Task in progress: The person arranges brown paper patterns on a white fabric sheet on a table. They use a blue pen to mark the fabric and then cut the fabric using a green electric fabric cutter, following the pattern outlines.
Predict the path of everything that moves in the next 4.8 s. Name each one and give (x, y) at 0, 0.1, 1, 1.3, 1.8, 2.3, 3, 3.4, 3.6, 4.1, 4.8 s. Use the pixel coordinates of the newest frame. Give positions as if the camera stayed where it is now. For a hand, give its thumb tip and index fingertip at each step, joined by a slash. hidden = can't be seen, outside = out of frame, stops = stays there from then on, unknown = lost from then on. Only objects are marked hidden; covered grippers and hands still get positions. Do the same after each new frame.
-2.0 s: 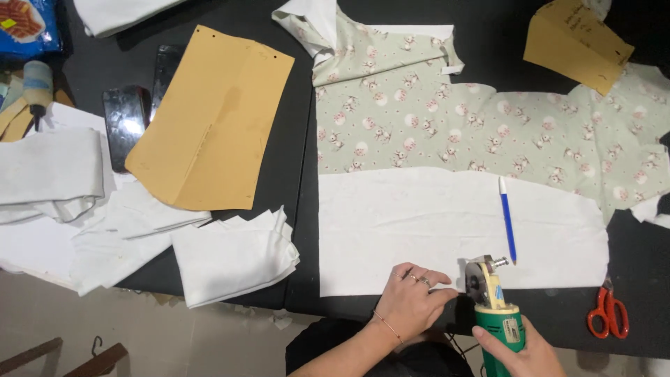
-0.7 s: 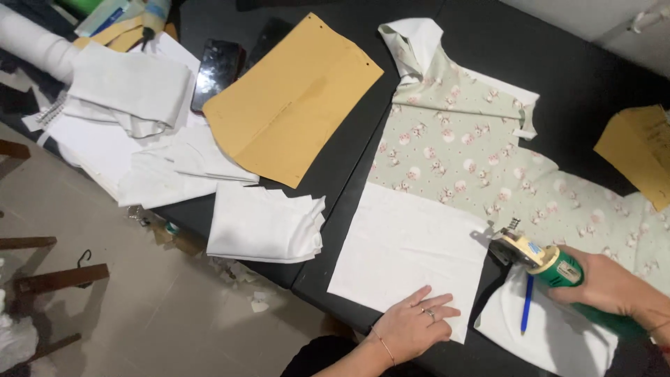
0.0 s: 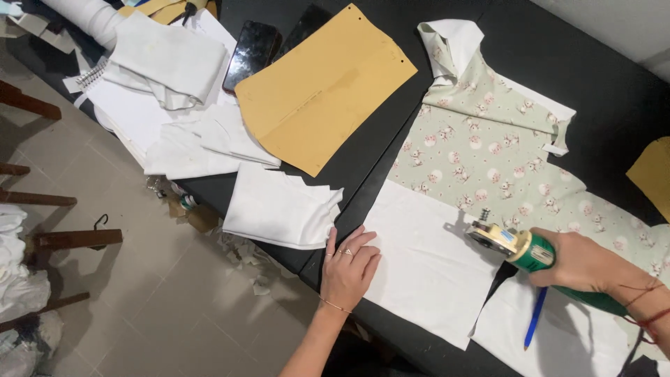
green electric fabric cutter: (532, 254) (521, 246) (440, 190) (450, 223) (550, 375) (533, 363) (482, 334) (434, 319) (405, 314) (407, 342) (369, 333)
left hand: (378, 252)/(376, 256) (378, 252)/(377, 255) (371, 252)/(369, 261) (374, 264)/(374, 265) (430, 363)/(438, 346) (432, 369)/(442, 353) (428, 373)/(438, 355) (428, 373)/(436, 355) (427, 375)/(432, 356) (333, 290)/(326, 285) (336, 280)/(329, 281)
right hand: (528, 280)/(524, 257) (520, 274)/(512, 248) (434, 213)/(438, 190) (443, 251)/(445, 209) outside/(553, 358) outside/(523, 358) (488, 368)/(475, 320) (438, 350)/(433, 319) (409, 344)/(412, 320) (395, 372)/(422, 330) (343, 334)/(369, 330)

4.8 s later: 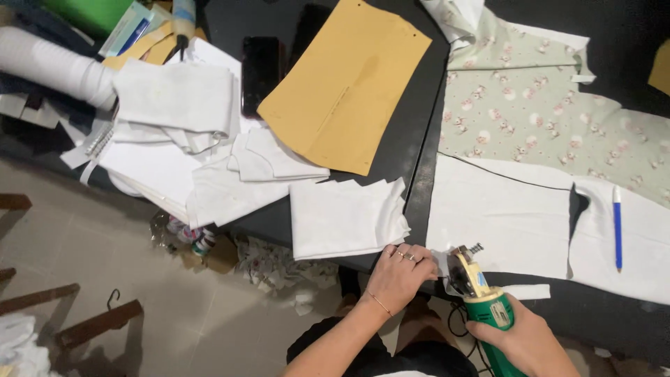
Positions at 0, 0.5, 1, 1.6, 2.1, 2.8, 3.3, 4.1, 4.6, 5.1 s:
green electric fabric cutter: (487, 308) (467, 279) (450, 253) (456, 214) (444, 285) (607, 328) hidden hidden hidden hidden
white fabric panel: (502, 220) (502, 220) (502, 220) (502, 220) (502, 220) (502, 220) (533, 232) (499, 233) (503, 220) (506, 215)
thin white fabric strip: (523, 292) (429, 262) (411, 249) (409, 245) (332, 291) hidden hidden hidden hidden hidden
left hand: (436, 268)/(430, 271) (423, 273)/(416, 272) (399, 249)/(396, 252) (391, 253)/(393, 259) (273, 284)/(274, 282) (457, 235)/(441, 209) (508, 219)/(482, 202) (414, 238)/(419, 228) (402, 256)/(391, 242) (274, 230)/(270, 204)
right hand: (466, 318)/(481, 306) (445, 284)/(459, 277) (436, 235)/(453, 245) (452, 186)/(464, 211) (428, 295)/(444, 271) (590, 332)/(630, 334) unknown

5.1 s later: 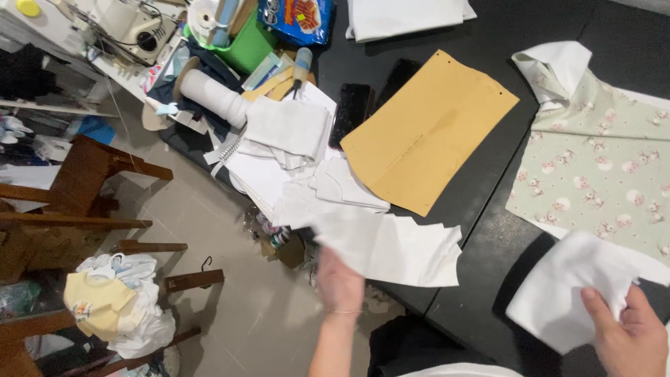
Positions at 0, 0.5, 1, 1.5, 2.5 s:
white fabric panel: (571, 291) (406, 253) hidden hidden hidden
stack of white fabric pieces: (389, 247) (396, 250) (372, 240) (210, 107) hidden
left hand: (329, 244)/(332, 222) (362, 262)/(354, 252) (326, 235)/(336, 224) (236, 106)/(223, 112) outside
right hand: (589, 290)/(601, 279) (400, 312)/(388, 273) (481, 298)/(476, 290) (494, 304)/(491, 294) outside

